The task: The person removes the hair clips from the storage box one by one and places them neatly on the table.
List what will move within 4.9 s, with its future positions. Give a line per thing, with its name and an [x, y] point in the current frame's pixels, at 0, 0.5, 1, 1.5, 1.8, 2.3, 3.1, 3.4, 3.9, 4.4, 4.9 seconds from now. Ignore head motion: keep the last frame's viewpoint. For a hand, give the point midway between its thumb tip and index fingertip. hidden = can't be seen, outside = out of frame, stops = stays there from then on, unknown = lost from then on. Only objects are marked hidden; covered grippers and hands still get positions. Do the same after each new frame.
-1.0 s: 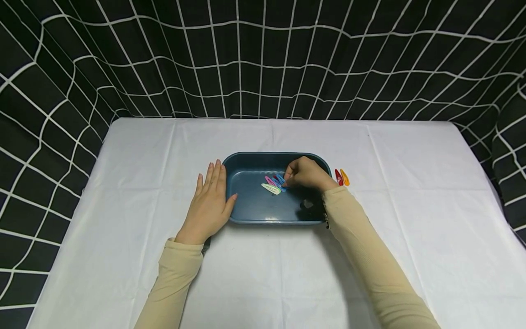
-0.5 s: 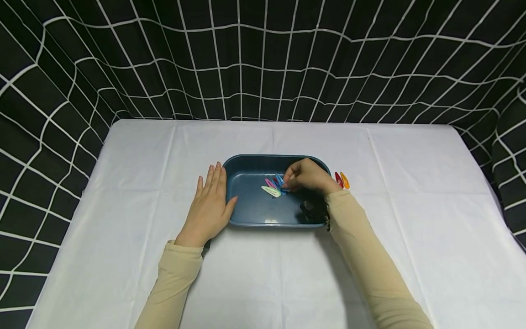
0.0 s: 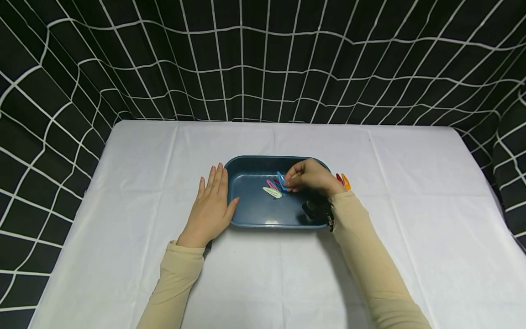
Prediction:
blue hair clip: [282, 181] [282, 179] [281, 178] [289, 164] [308, 159] [325, 158] [345, 159] [351, 161] [354, 162] [358, 164] [358, 168]
right hand: [295, 181] [295, 178] [294, 178] [302, 166] [317, 162] [333, 162] [351, 164] [357, 165] [360, 166] [363, 168] [362, 171]

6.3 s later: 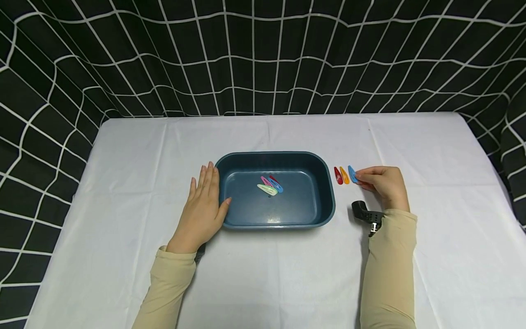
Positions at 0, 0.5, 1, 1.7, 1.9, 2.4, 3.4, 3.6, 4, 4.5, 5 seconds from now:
right hand: [358, 174] [358, 176] [358, 174] [356, 172] [356, 171] [359, 170] [356, 159] [356, 158] [348, 158] [330, 160] [306, 161]

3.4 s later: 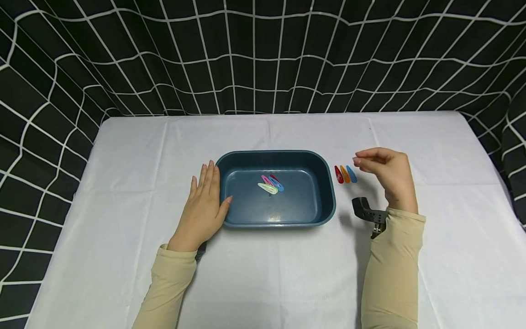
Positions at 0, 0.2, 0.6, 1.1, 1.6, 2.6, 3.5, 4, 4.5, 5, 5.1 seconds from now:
right hand: [356, 158] [357, 157] [348, 156] [331, 159] [307, 160] [286, 171] [289, 177] [289, 181] stops

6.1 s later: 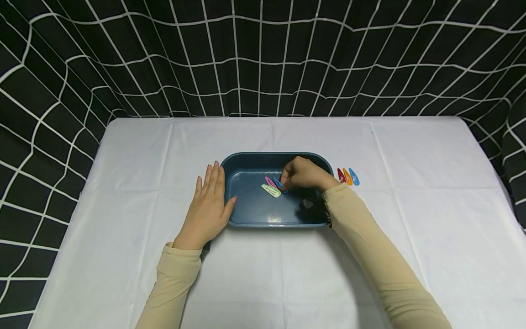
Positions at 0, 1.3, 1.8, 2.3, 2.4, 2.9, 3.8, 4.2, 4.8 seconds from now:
blue hair clip: [278, 184] [279, 182] [284, 179] [291, 176] [293, 175] [302, 173] [317, 171] [323, 171] [334, 170]
right hand: [293, 185] [294, 181] [298, 178] [303, 176] [305, 176] [312, 175] [325, 172] [331, 173] [341, 172]

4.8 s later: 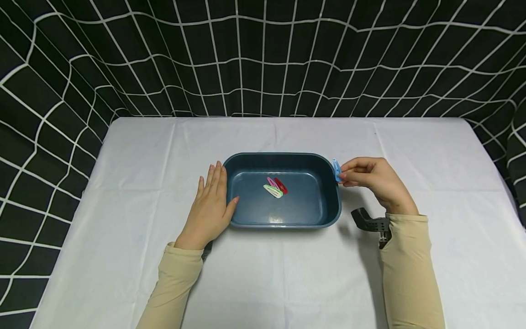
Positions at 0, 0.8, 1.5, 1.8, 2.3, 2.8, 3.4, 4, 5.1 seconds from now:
blue hair clip: [337, 171] [349, 171] [360, 173] stops
right hand: [344, 173] [354, 174] [363, 177] [367, 177] stops

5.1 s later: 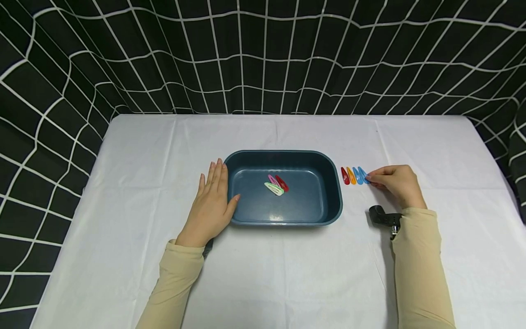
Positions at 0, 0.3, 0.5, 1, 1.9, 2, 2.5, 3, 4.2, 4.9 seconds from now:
right hand: [370, 176] [370, 176] [369, 177] [372, 176] [370, 167] [369, 167] [362, 164] [354, 161] [325, 159] [299, 169]

